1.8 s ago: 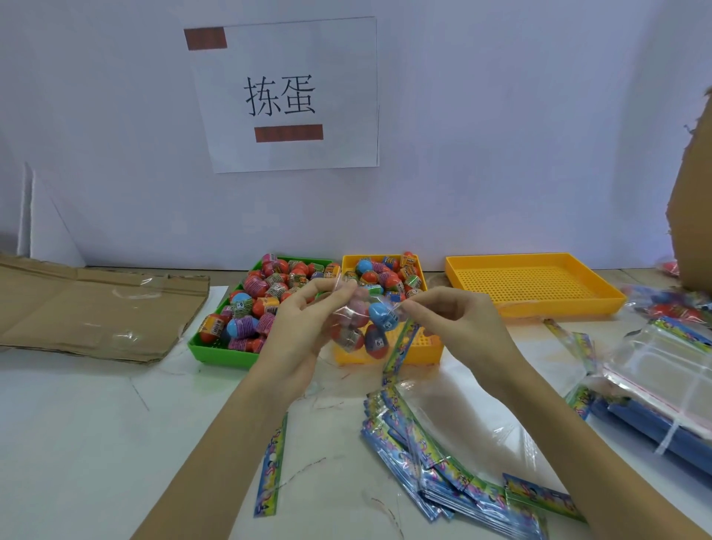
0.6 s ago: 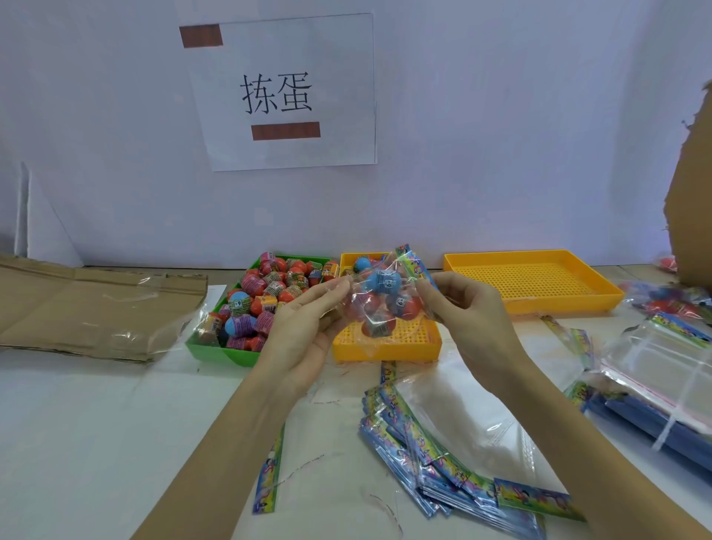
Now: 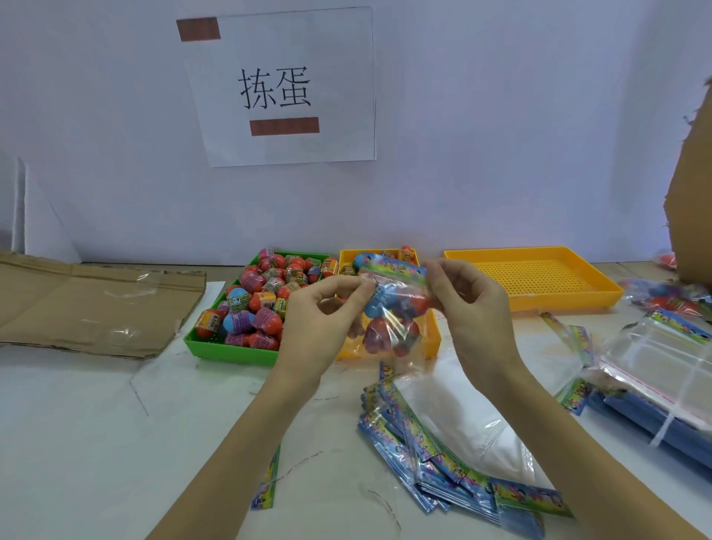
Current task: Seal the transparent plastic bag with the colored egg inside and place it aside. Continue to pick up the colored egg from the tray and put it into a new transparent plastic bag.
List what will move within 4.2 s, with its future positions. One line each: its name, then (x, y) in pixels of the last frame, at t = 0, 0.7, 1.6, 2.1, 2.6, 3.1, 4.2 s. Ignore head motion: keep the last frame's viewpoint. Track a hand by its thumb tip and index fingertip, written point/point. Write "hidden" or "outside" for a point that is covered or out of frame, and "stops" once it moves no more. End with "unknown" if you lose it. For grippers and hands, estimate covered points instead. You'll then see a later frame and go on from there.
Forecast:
clear bag prefilled with toy eggs: (392, 310) (373, 316) (369, 308) (368, 307) (379, 296) (664, 294) (664, 294)
clear plastic bag with colorful header: (521, 454) (521, 454) (521, 454) (521, 454) (521, 454) (521, 454) (381, 292)
left hand: (368, 285)/(372, 287) (346, 268)/(342, 297) (336, 264)/(337, 291) (331, 261)/(341, 284) (354, 280)/(351, 276) (375, 314)/(372, 307) (324, 258)/(376, 277)
right hand: (432, 265)/(421, 269) (410, 279)/(408, 328) (397, 284)/(381, 297) (383, 317)/(373, 311) (397, 292)/(399, 320) (430, 269)/(409, 271) (414, 290)/(418, 272)

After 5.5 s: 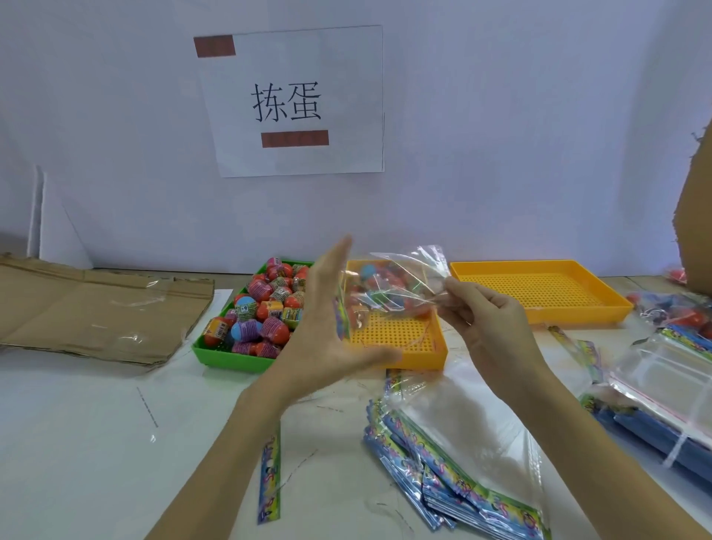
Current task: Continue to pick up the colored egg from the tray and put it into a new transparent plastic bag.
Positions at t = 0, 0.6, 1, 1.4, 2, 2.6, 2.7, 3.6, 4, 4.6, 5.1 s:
clear plastic bag with colorful header: (389, 289) (397, 299) (391, 298) (385, 293) (393, 296) (394, 294) (393, 297) (396, 311) (358, 313) (356, 319) (363, 347)
red toy egg with yellow wrapper: (418, 301) (418, 301) (418, 301) (418, 301) (418, 301) (418, 301) (418, 301) (418, 301) (417, 303) (424, 284) (405, 289)
left hand: (403, 345)/(355, 245) (386, 303)/(365, 316) (383, 312)/(368, 283) (368, 298)/(351, 303) (376, 312)/(377, 306) (373, 305)/(378, 301) (370, 305)/(380, 306) (390, 327)/(386, 312) (365, 308)/(363, 309) (370, 321)/(357, 311) (386, 332)/(375, 319)
right hand: (446, 282)/(435, 292) (455, 267)/(425, 288) (422, 296)/(420, 293) (422, 293)/(411, 291) (417, 303)/(397, 301) (418, 299)/(392, 295) (417, 300)/(390, 296) (410, 309)/(387, 312) (419, 308)/(408, 301) (419, 290)/(416, 274) (413, 292)/(408, 280)

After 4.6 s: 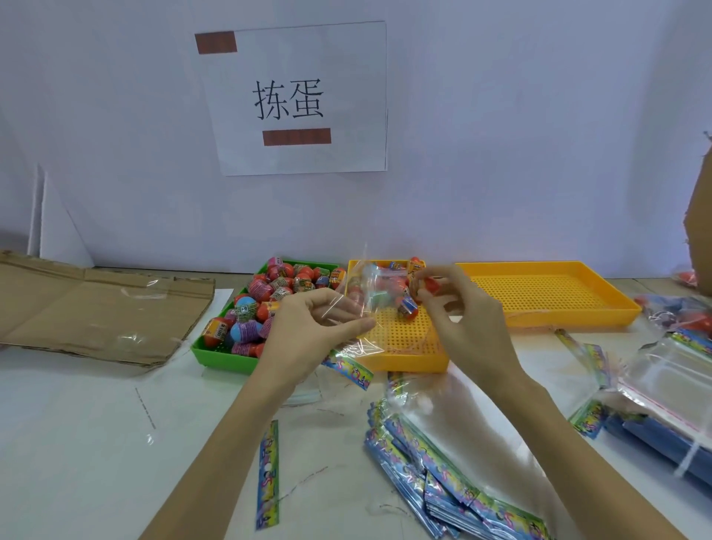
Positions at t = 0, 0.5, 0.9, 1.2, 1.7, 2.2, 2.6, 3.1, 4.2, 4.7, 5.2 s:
clear plastic bag with colorful header: (358, 321) (364, 350) (366, 358) (367, 360) (366, 363) (360, 365) (320, 328) (330, 321) (354, 332) (368, 340) (365, 336)
red toy egg with yellow wrapper: (427, 285) (409, 290) (387, 309) (381, 317) (375, 324) (355, 326) (340, 328) (320, 331) (344, 351) (359, 354) (375, 338)
red toy egg with gold wrapper: hidden hidden hidden hidden hidden hidden (358, 317) (359, 316) (407, 283) (396, 293) (369, 334)
left hand: (373, 323)/(359, 313) (388, 334)/(378, 321) (397, 332)/(388, 317) (399, 328)/(390, 312) (391, 333)/(390, 313) (379, 336)/(384, 318) (334, 290)/(328, 290) (332, 280)/(330, 279) (376, 303)/(364, 297) (371, 297)/(380, 283) (363, 282)/(387, 279)
right hand: (422, 291)/(420, 275) (416, 294)/(412, 282) (402, 309)/(399, 300) (398, 315)/(396, 301) (388, 325)/(385, 307) (373, 336)/(370, 322) (383, 317)/(367, 306) (365, 326)/(361, 316) (426, 275)/(428, 266) (402, 303)/(391, 283) (371, 346)/(370, 318)

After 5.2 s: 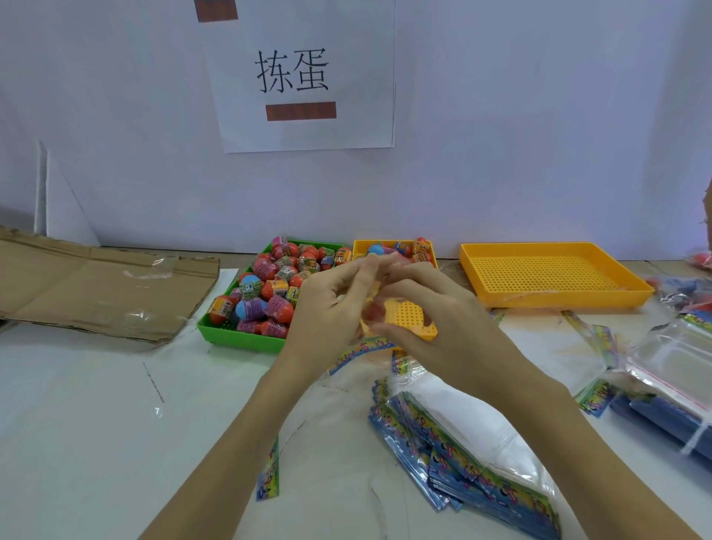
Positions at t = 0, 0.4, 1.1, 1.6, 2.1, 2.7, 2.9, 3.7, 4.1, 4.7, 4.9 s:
clear plastic bag with colorful header: (369, 313) (388, 295) (385, 281) (384, 288) (383, 308) (349, 299) (355, 305) (368, 312) (365, 317) (341, 297) (341, 297)
red toy egg with yellow wrapper: (380, 315) (394, 303) (406, 289) (386, 303) (364, 318) (332, 310) (339, 319) hidden hidden (330, 310) (326, 314)
red toy egg with gold wrapper: (374, 311) (379, 295) (386, 271) (377, 282) (368, 294) (357, 307) (366, 315) (381, 324) (374, 327) (356, 305) (351, 310)
red toy egg with blue wrapper: (403, 287) (403, 287) (403, 287) (403, 287) (403, 287) (403, 287) (404, 288) (390, 249) (363, 287) (323, 273) (324, 275)
left hand: (368, 258)/(393, 256) (399, 277)/(396, 249) (380, 289)/(383, 285) (393, 293)/(382, 272) (402, 334)/(401, 289) (364, 286)/(350, 267) (375, 294)/(361, 273) (399, 308)/(378, 243) (388, 292)/(380, 254) (344, 265)/(331, 241) (349, 267)/(331, 244)
right hand: (375, 324)/(376, 296) (414, 288)/(411, 287) (410, 292)/(417, 280) (406, 299)/(400, 295) (412, 314)/(391, 316) (424, 286)/(396, 271) (396, 297)/(395, 281) (392, 252)/(401, 228) (382, 263)/(367, 272) (371, 289)/(364, 286) (381, 289)/(386, 294)

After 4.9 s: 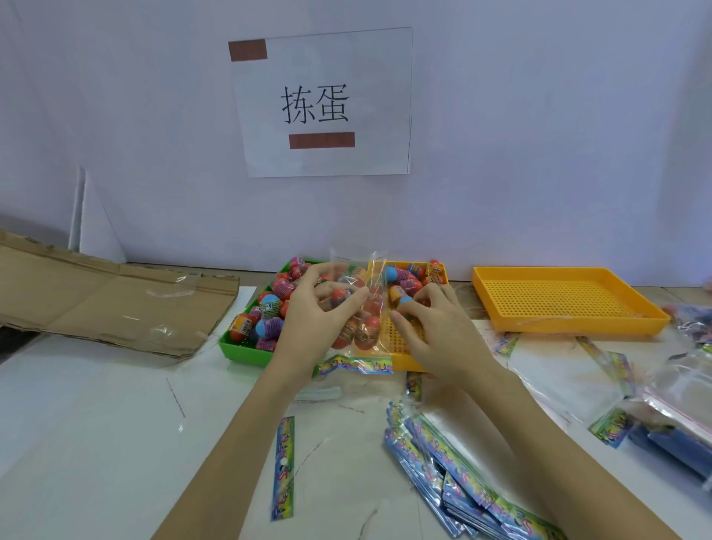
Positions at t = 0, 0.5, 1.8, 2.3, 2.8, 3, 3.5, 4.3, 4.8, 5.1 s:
clear plastic bag with colorful header: (357, 318) (361, 334) (369, 341) (364, 347) (377, 331) (373, 338) (377, 346) (389, 354) stops
red toy egg with yellow wrapper: (343, 335) (348, 348) hidden hidden (360, 336) (356, 339) (362, 352) (377, 362) (377, 366) (375, 368)
red toy egg with gold wrapper: (367, 332) (373, 348) (372, 346) (364, 359) (385, 341) (382, 349) (390, 361) (405, 373) (402, 376) (401, 378)
red toy egg with blue wrapper: (343, 297) (349, 309) hidden hidden (364, 297) (365, 302) (374, 324) (388, 336) (389, 341) (386, 343)
blue toy egg with green wrapper: (406, 303) (412, 305) (389, 285) (376, 319) (394, 303) (387, 321) (391, 334) (409, 351) (407, 356) (403, 358)
left hand: (366, 290)/(349, 267) (378, 301)/(363, 286) (373, 285)/(382, 285) (362, 277)/(382, 282) (384, 295)/(375, 266) (385, 306)/(377, 269) (376, 302)/(374, 298) (382, 300)/(398, 291) (391, 304)/(400, 297) (387, 303)/(395, 300)
right hand: (396, 311)/(400, 315) (401, 316)/(398, 303) (396, 296)/(391, 271) (378, 311)/(380, 302) (392, 299)/(393, 287) (391, 304)/(393, 300) (423, 307)/(403, 309) (399, 298)/(399, 284) (403, 295)/(403, 290) (398, 297)/(397, 291)

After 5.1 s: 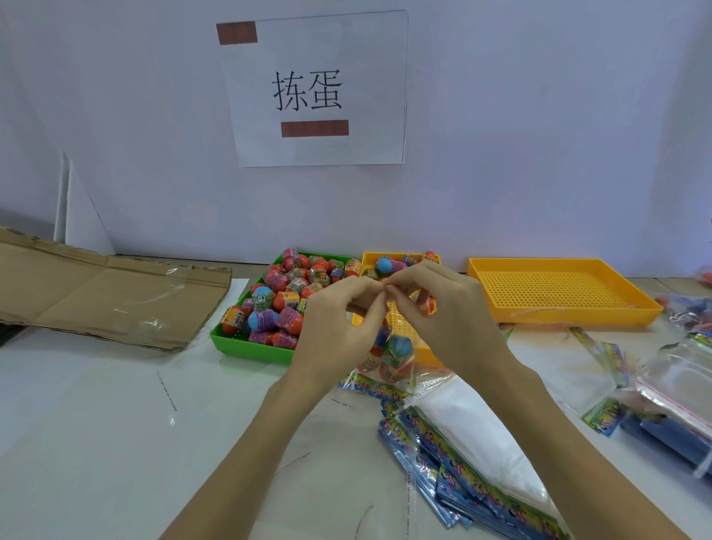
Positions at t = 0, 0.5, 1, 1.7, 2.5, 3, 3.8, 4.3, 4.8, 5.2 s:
clear plastic bag with colorful header: (384, 347) (383, 348) (352, 340) (358, 342) (390, 332) (397, 335) (404, 334) (407, 328) stops
red toy egg with yellow wrapper: (369, 360) (368, 359) (340, 348) (345, 349) (377, 340) (384, 343) (391, 347) (392, 337) stops
red toy egg with gold wrapper: (396, 370) (395, 370) (364, 359) (368, 363) (405, 343) (413, 342) (421, 348) (421, 338) stops
red toy egg with blue wrapper: (380, 335) (379, 334) (349, 319) (355, 322) (378, 307) (381, 310) (389, 315) (391, 310) stops
blue toy egg with green wrapper: (398, 350) (398, 351) (369, 332) (375, 338) (402, 315) (406, 313) (413, 319) (414, 309) stops
left hand: (381, 294)/(390, 291) (385, 297)/(393, 293) (340, 276)/(349, 270) (348, 279)/(359, 274) (372, 276)/(373, 278) (368, 290)/(368, 285) (371, 292)/(369, 293) (362, 293)/(367, 285) (371, 290)/(369, 284) (376, 299)/(375, 267)
right hand: (393, 289)/(392, 282) (400, 290)/(403, 290) (480, 287)/(479, 292) (481, 274)/(470, 269) (411, 286)/(407, 292) (422, 285)/(412, 285) (434, 291)/(422, 287) (438, 285)/(430, 283) (435, 287)/(430, 285) (423, 279)/(417, 276)

